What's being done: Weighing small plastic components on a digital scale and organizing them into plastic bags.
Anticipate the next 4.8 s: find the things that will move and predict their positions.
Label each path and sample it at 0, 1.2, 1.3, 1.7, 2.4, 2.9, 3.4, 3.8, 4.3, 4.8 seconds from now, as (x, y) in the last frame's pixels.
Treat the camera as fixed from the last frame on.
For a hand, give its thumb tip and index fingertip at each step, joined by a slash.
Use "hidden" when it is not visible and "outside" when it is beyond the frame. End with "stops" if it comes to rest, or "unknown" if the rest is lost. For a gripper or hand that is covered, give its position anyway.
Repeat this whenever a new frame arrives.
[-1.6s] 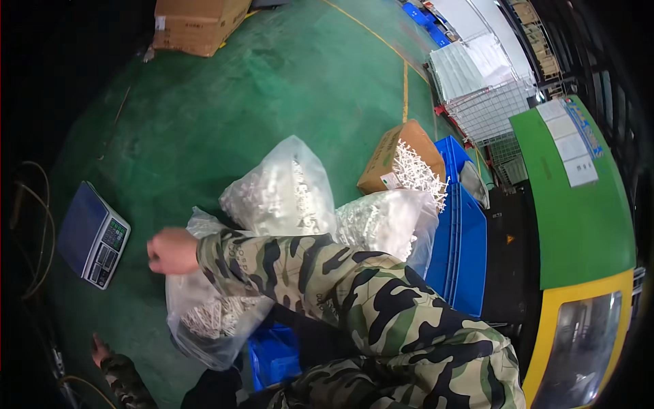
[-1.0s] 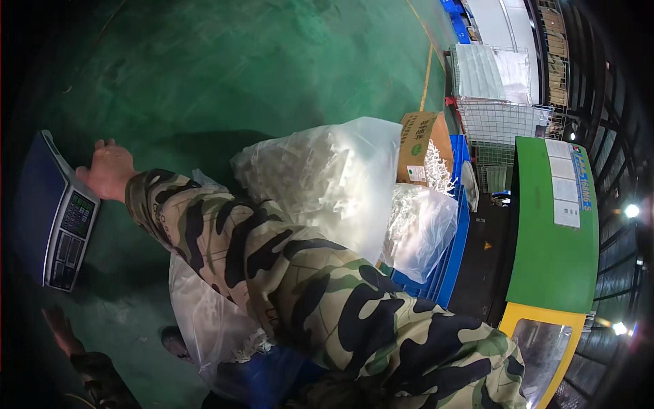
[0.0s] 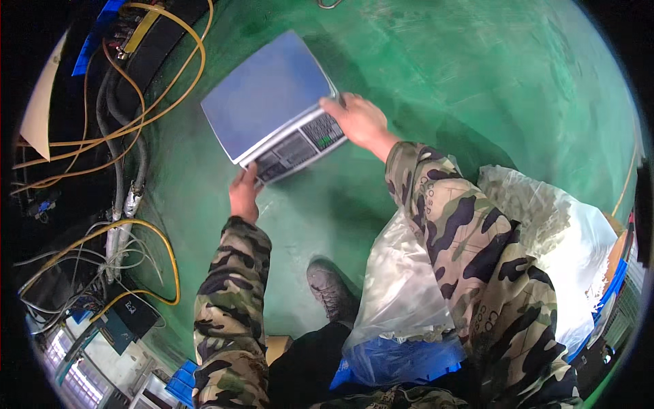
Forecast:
digital scale with blue platform: (278, 107) (301, 159) (302, 160) (309, 155) (298, 136) stops
clear bag of white plastic parts: (404, 297) (404, 297) (404, 297) (404, 297) (432, 306) (423, 316) (426, 332) (425, 293) (428, 273) (429, 269)
left hand: (251, 165)/(253, 167) (270, 204)/(279, 216) (271, 202)/(280, 215) (281, 192)/(281, 213) outside unknown
right hand: (323, 100)/(344, 110) (342, 146)/(358, 141) (344, 143)/(354, 140) (430, 168)/(444, 151) (472, 339)/(491, 310) (458, 349)/(479, 318) (488, 320)/(505, 296) (489, 285)/(506, 257) (504, 263)/(513, 247) (498, 259)/(505, 247)

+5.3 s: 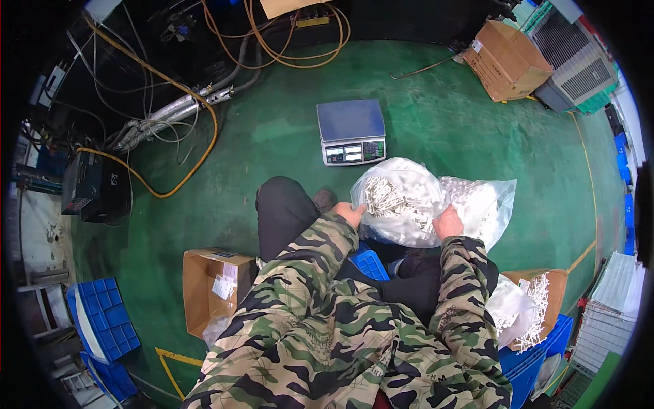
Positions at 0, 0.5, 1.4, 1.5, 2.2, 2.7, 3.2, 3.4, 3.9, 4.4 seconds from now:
clear bag of white plastic parts: (399, 202) (397, 203) (396, 170) (378, 140) (355, 102) (350, 97) stops
left hand: (363, 205)/(355, 215) (365, 207)/(357, 217) (357, 111)/(363, 120) (345, 62)/(351, 71) (337, 61)/(330, 70) (289, 110)/(288, 114) (271, 159)/(267, 163) (275, 161)/(269, 163) (276, 164)/(270, 166) (265, 165)/(262, 168)
right hand: (438, 220)/(449, 207) (444, 213)/(448, 205) (453, 154)/(447, 157) (449, 130)/(441, 130) (381, 102)/(381, 109) (394, 109)/(388, 120) (444, 161)/(439, 168) (458, 170)/(452, 177) (452, 170)/(446, 178) (427, 164)/(423, 173)

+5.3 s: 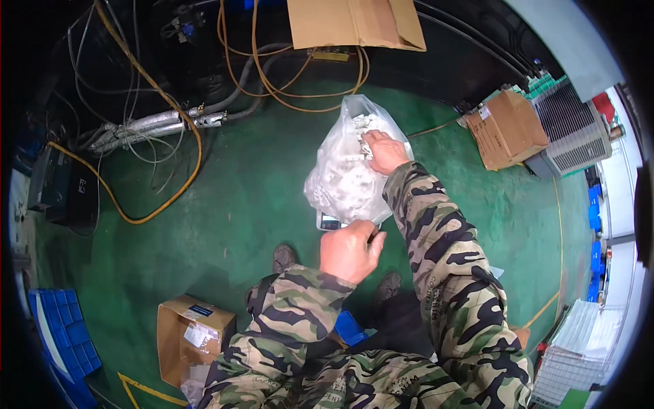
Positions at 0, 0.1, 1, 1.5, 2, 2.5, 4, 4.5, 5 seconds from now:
handful of white plastic parts: hidden hidden hidden hidden (399, 139) (482, 248) hidden hidden hidden
left hand: (383, 236)/(372, 236) (379, 234)/(368, 235) (386, 234)/(374, 235) (381, 233)/(379, 233) (369, 223)/(359, 223) (376, 217)/(366, 214) (341, 240)/(331, 234) (241, 200)/(244, 209) (221, 173)/(228, 182)
right hand: (370, 156)/(365, 137) (369, 159)/(369, 138) (378, 162)/(386, 141) (389, 159)/(391, 140) (391, 134)/(393, 132) (494, 247)/(487, 233) (425, 386)/(422, 387) (481, 355)/(477, 356) (455, 213)/(453, 209)

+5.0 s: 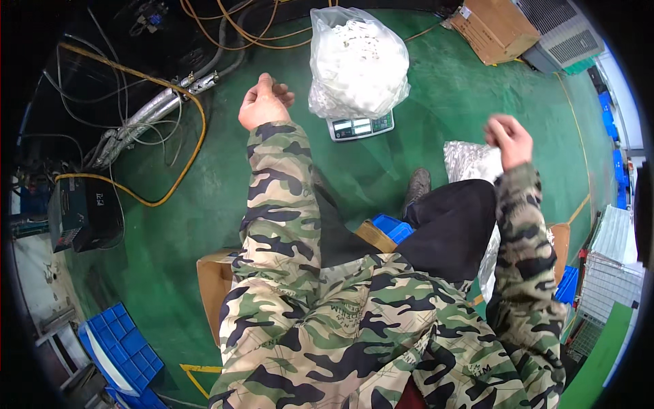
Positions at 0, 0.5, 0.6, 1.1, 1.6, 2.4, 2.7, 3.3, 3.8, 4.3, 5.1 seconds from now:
handful of white plastic parts: hidden hidden hidden hidden (362, 44) (448, 111) (423, 136) (419, 154) (414, 154) (443, 185) (446, 377)
left hand: (265, 75)/(272, 85) (284, 72)/(291, 83) (292, 73)/(299, 83) (310, 73)/(318, 83) (314, 75)/(320, 84) (345, 71)/(347, 80) (430, 132)/(421, 137) (423, 153)/(423, 162) (422, 159)/(424, 165) (444, 187)/(449, 197) (446, 211)/(437, 209)
right hand: (492, 122)/(490, 120) (366, 50)/(357, 34) (363, 48)/(351, 32) (352, 55)/(345, 47) (363, 48)/(363, 40) (451, 120)/(444, 114) (429, 146)/(425, 138) (425, 164)/(431, 161) (415, 168)/(427, 156) (439, 192)/(447, 183) (450, 372)/(446, 372)

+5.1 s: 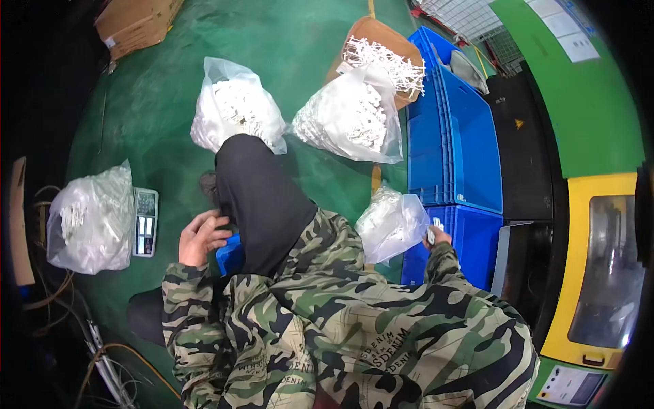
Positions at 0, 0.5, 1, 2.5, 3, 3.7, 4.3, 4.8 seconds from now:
clear bag of white plastic parts: (92, 220) (92, 220) (93, 218) (147, 347) (173, 361) (162, 362) (146, 363) (146, 363)
clear bag of white plastic parts: (237, 110) (237, 110) (237, 110) (237, 110) (237, 110) (244, 124) (258, 132) (188, 134)
left hand: (210, 218)/(215, 211) (205, 218)/(210, 218) (69, 266)/(76, 273) (158, 399)/(165, 393) outside (192, 125)/(176, 141) (210, 157)/(208, 162) (117, 169)/(126, 180)
right hand: (431, 224)/(429, 228) (418, 214)/(418, 221) (386, 111)/(386, 118) (126, 314)/(134, 313) (130, 169)/(133, 164) (270, 136)/(276, 141) (288, 134)/(290, 146) (193, 76)/(196, 85)

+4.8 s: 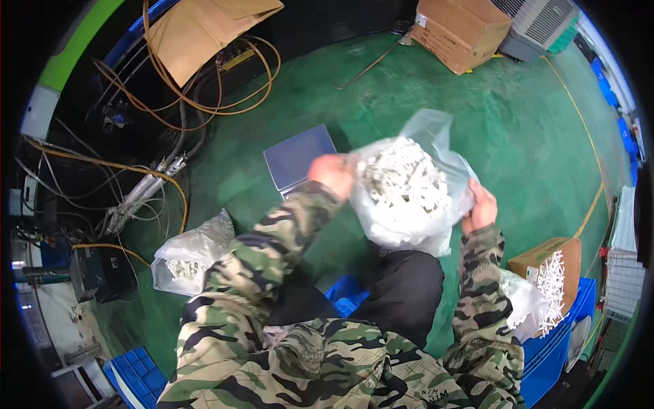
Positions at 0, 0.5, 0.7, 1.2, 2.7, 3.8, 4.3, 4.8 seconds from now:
clear bag of white plastic parts: (411, 186) (303, 128) (304, 134) (290, 123) stops
left hand: (356, 158)/(350, 170) (230, 145)/(241, 161) (245, 145)/(251, 161) (216, 134)/(206, 140) (283, 244)/(282, 242) (298, 210)/(298, 210) (297, 214)/(297, 213) (298, 216)/(297, 214)
right hand: (473, 179)/(466, 187) (353, 88)/(351, 97) (337, 98)/(336, 107) (351, 118)/(350, 130) (367, 109)/(366, 118) (257, 118)/(253, 103) (269, 124)/(248, 109) (264, 127)/(244, 111)

